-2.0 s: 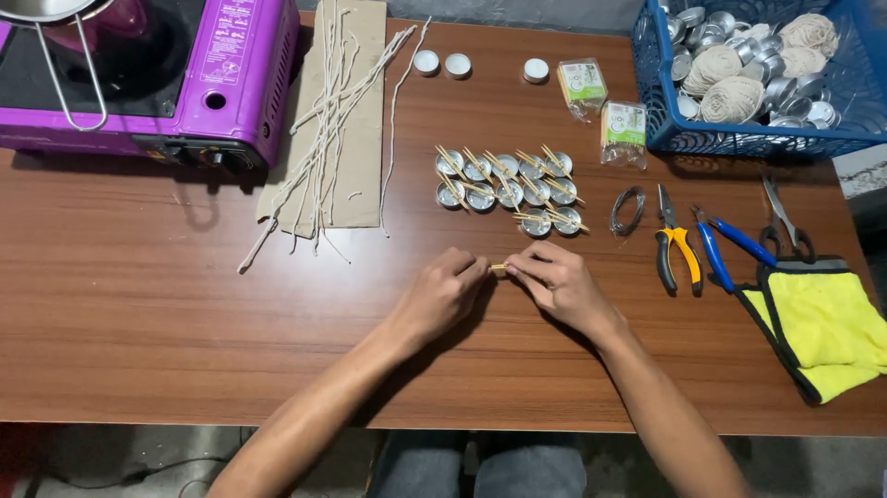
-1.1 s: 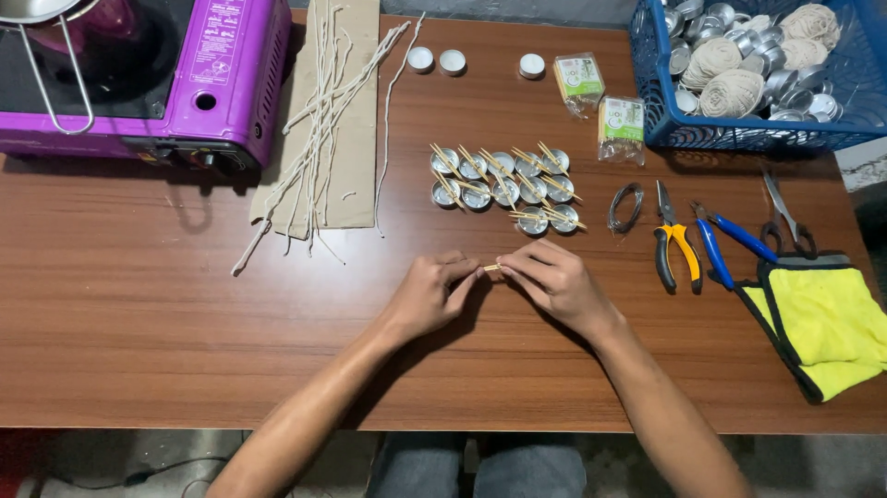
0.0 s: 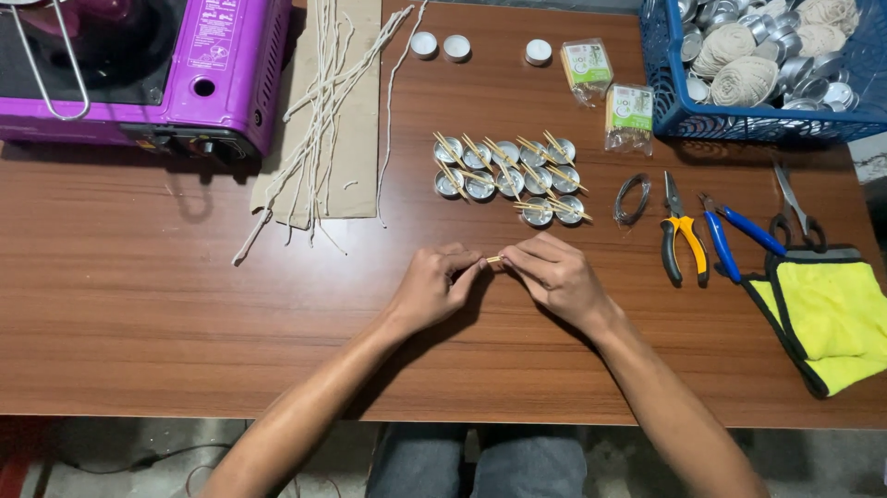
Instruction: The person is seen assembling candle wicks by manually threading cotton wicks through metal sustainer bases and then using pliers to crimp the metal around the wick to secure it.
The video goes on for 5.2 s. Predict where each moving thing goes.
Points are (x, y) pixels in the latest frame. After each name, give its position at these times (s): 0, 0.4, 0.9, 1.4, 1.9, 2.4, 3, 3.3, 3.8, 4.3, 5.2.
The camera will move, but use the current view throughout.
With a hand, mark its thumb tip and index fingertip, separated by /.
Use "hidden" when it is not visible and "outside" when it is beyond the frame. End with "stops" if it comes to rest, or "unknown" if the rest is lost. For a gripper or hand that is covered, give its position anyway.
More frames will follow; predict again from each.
coil of thin wire: (632, 198) (632, 198) (632, 198) (632, 198) (629, 205) (661, 228) (682, 220) (634, 210) (640, 212) (653, 197) (687, 208)
left hand: (484, 267)/(489, 270) (482, 268)/(485, 264) (476, 268)/(479, 270) (474, 263)/(480, 266) (471, 259)/(474, 261) stops
right hand: (505, 259)/(498, 256) (506, 256)/(499, 255) (503, 259)/(496, 256) (564, 229)/(561, 215) (626, 231)/(625, 224) (700, 199)/(701, 193) (722, 199)/(720, 189) (692, 206)/(693, 187) (631, 217)/(642, 201) (658, 214)/(658, 212) (664, 213)/(703, 209)

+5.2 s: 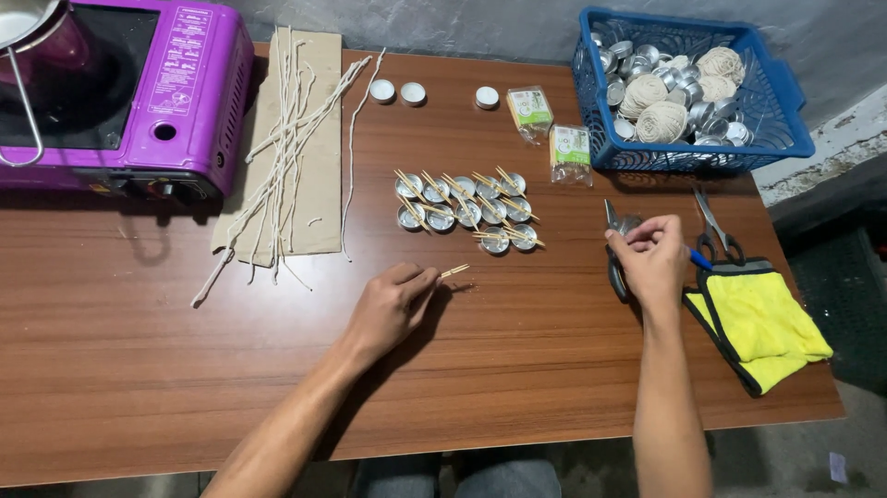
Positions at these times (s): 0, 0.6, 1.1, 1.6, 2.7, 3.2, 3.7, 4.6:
coil of thin wire: (628, 231) (610, 239) (632, 208) (632, 223) (605, 247) (626, 244) (630, 236) (617, 227)
right hand: (609, 236)/(641, 231) (635, 219)/(635, 191) (652, 221)/(654, 210) (648, 215)/(668, 203) (659, 226)/(651, 216) (681, 235)/(678, 220) (688, 225)/(695, 216) (656, 217)/(658, 214)

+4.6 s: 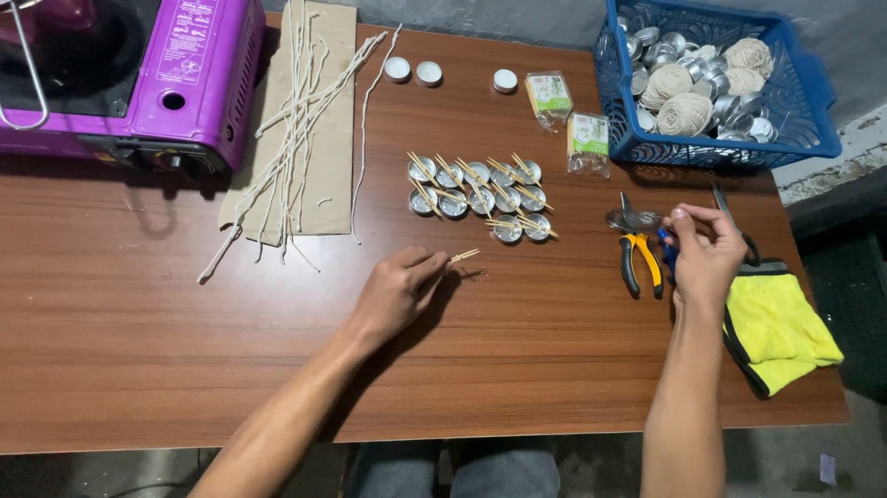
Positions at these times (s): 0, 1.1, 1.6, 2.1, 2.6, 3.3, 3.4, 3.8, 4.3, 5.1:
pair of wooden toothpicks: (460, 256) (456, 257) (457, 257) (457, 258) (462, 262) (488, 283) (487, 282) (479, 272) (484, 281) (489, 289)
coil of thin wire: (633, 220) (643, 219) (649, 198) (655, 204) (640, 221) (614, 290) (614, 306) (579, 330) hidden hidden
left hand: (454, 268)/(447, 278) (450, 269)/(448, 273) (448, 271)/(450, 267) (448, 269)/(448, 269) (448, 275)/(455, 272) (480, 295)/(489, 292) (479, 290)/(484, 288) (469, 281)/(476, 278) (475, 294)/(484, 291) (474, 301)/(478, 300)
right hand: (675, 212)/(677, 209) (690, 210)/(695, 211) (681, 216)/(682, 219) (672, 219)/(673, 220) (623, 238)/(627, 238) (560, 292)/(566, 292) (561, 309)/(567, 313) (591, 324)/(584, 315) (517, 292)/(519, 289) (505, 295)/(498, 284)

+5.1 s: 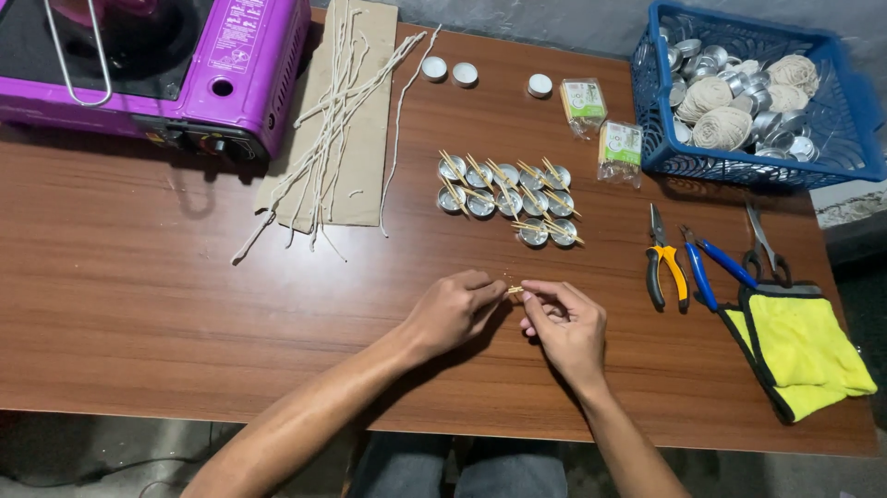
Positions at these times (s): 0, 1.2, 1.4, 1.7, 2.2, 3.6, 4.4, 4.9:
left hand: (499, 300)/(503, 299) (504, 300)/(513, 300) (505, 299)/(512, 302) (506, 300)/(508, 308) (506, 299)/(515, 298) (495, 291)/(507, 289) (498, 289)/(508, 285) (497, 291)/(506, 280)
right hand: (530, 297)/(524, 285) (522, 300)/(525, 284) (523, 300)/(522, 285) (520, 305)/(519, 291) (518, 304)/(517, 297) (515, 301)/(509, 284) (513, 295)/(504, 288) (510, 293)/(504, 290)

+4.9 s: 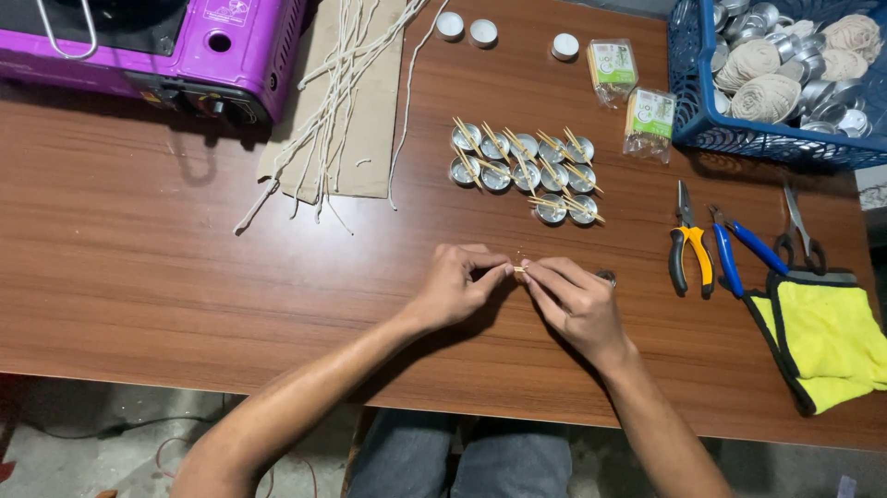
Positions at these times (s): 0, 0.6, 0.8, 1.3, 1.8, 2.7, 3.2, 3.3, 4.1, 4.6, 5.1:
pair of wooden toothpicks: (518, 268) (520, 261) (520, 262) (524, 267) (521, 275) (529, 293) (521, 288) (518, 275) (518, 268) (520, 286) (517, 276)
coil of thin wire: (604, 279) hidden hidden hidden (607, 283) (614, 288) (618, 290) (618, 291) (613, 277) (609, 270) (594, 280)
left hand: (508, 270)/(519, 259) (505, 262)/(516, 256) (507, 263)/(517, 257) (508, 266)/(518, 260) (505, 276)/(517, 275) (512, 290)/(528, 285) (509, 289)/(520, 291) (507, 279)/(517, 281) (500, 271)/(507, 270) (505, 285)/(512, 294) (500, 276)/(506, 284)
right hand: (523, 274)/(517, 270) (537, 272)/(531, 254) (537, 271)/(529, 258) (533, 280)/(530, 264) (530, 280)/(527, 270) (539, 289)/(532, 288) (533, 284)/(531, 287) (530, 279)/(526, 276) (529, 278)/(520, 276) (535, 279)/(530, 282) (523, 292)/(513, 291)

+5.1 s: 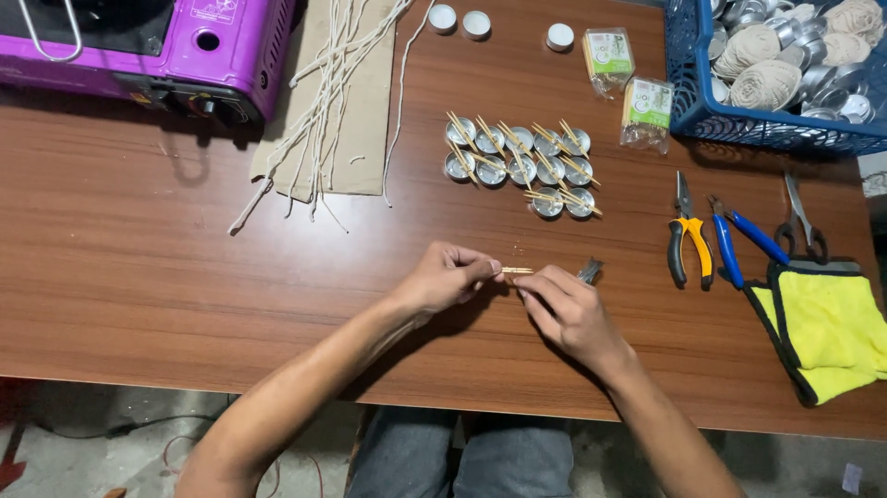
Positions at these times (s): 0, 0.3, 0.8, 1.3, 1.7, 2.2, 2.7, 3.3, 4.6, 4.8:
pair of wooden toothpicks: (513, 270) (520, 280) (513, 272) (519, 275) (514, 284) (513, 269) (522, 245) (522, 231) stops
blue-handled wire cutters: (737, 234) (737, 234) (737, 234) (737, 234) (737, 234) (737, 234) (737, 234) (737, 234) (580, 256) (571, 252)
left hand: (496, 270)/(501, 278) (501, 281)/(507, 286) (496, 271)/(507, 277) (502, 277)/(506, 281) (499, 282)/(507, 288) (500, 274)/(509, 279) (507, 245)/(520, 249) (504, 232)/(515, 234) stops
right hand: (518, 286)/(508, 285) (526, 276)/(521, 279) (521, 283)/(516, 278) (530, 278)/(522, 274) (525, 282)/(522, 284) (521, 286)/(511, 283) (560, 264)/(548, 244) (703, 246)/(693, 231) (556, 265)/(592, 262) (548, 258)/(585, 258)

